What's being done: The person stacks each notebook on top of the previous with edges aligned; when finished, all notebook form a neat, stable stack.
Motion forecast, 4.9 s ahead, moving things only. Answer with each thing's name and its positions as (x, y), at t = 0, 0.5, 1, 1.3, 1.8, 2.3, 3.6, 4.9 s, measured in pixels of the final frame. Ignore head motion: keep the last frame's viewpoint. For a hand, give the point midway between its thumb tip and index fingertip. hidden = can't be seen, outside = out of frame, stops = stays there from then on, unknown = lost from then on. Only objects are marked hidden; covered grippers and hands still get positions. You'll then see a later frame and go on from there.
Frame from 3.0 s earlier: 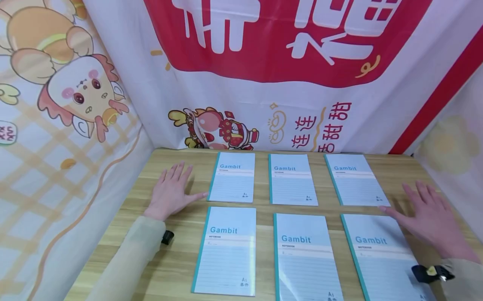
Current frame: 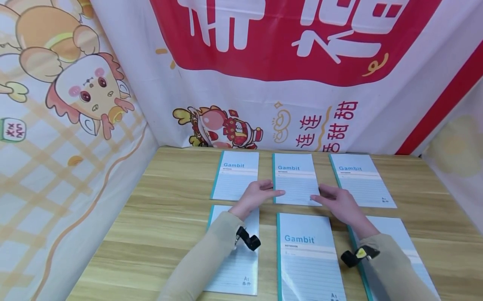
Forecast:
light blue Gambit notebook: (296, 178) (296, 178) (296, 178) (296, 179) (296, 178) (295, 175) (265, 174) (236, 167)
left hand: (273, 185) (273, 183) (272, 180) (273, 183) (273, 184) (271, 180) (239, 182) (211, 176)
right hand: (312, 189) (310, 189) (311, 189) (311, 189) (311, 188) (313, 185) (282, 189) (253, 182)

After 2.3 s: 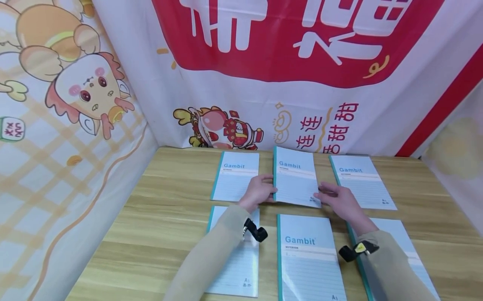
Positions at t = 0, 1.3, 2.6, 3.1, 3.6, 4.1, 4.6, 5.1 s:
light blue Gambit notebook: (296, 176) (266, 175) (236, 168) (234, 174) stops
left hand: (272, 181) (239, 183) (211, 177) (209, 183) stops
right hand: (313, 186) (283, 190) (253, 183) (250, 187) stops

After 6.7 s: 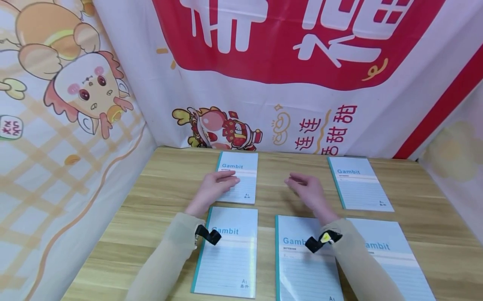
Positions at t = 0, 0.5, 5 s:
light blue Gambit notebook: (359, 183) (359, 183) (346, 179)
left hand: (233, 175) (258, 178) (329, 185)
right hand: (285, 176) (318, 171) (368, 191)

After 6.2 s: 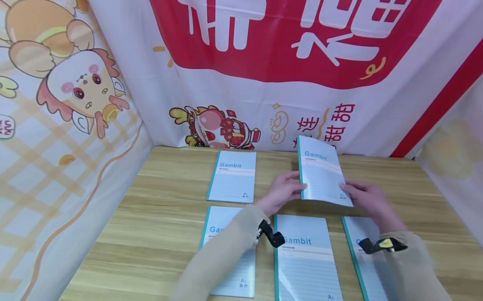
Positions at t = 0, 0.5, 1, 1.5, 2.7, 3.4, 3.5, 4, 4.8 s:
light blue Gambit notebook: (322, 171) (309, 177) (293, 181) (274, 180) (245, 170) (233, 170) (233, 171) (232, 174) (233, 176)
left hand: (301, 179) (283, 185) (267, 189) (248, 188) (218, 179) (208, 178) (208, 180) stops
right hand: (338, 181) (326, 183) (310, 187) (290, 189) (263, 180) (250, 181) stops

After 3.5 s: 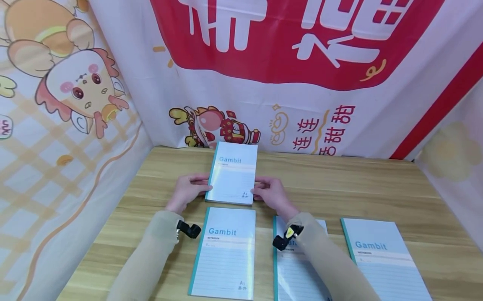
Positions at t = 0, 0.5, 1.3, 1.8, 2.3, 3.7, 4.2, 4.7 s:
left hand: (207, 181) (207, 183) (207, 184) (208, 184) (208, 183) (200, 182) (196, 194) (200, 212)
right hand: (249, 184) (249, 185) (249, 186) (249, 186) (247, 186) (251, 185) (256, 194) (254, 211)

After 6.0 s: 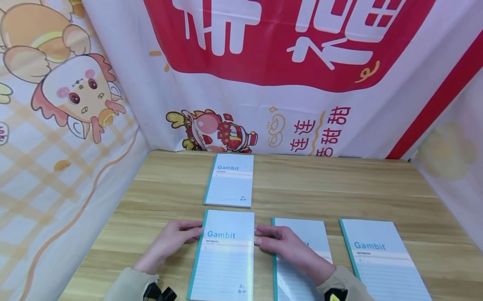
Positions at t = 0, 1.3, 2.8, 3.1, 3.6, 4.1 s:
light blue Gambit notebook: (223, 255) (224, 237) (232, 210) (232, 207) (232, 198) (231, 192)
left hand: (200, 226) (198, 214) (204, 212) (203, 208) (204, 199) (203, 193)
right hand: (252, 232) (249, 235) (255, 210) (255, 205) (253, 197) (251, 191)

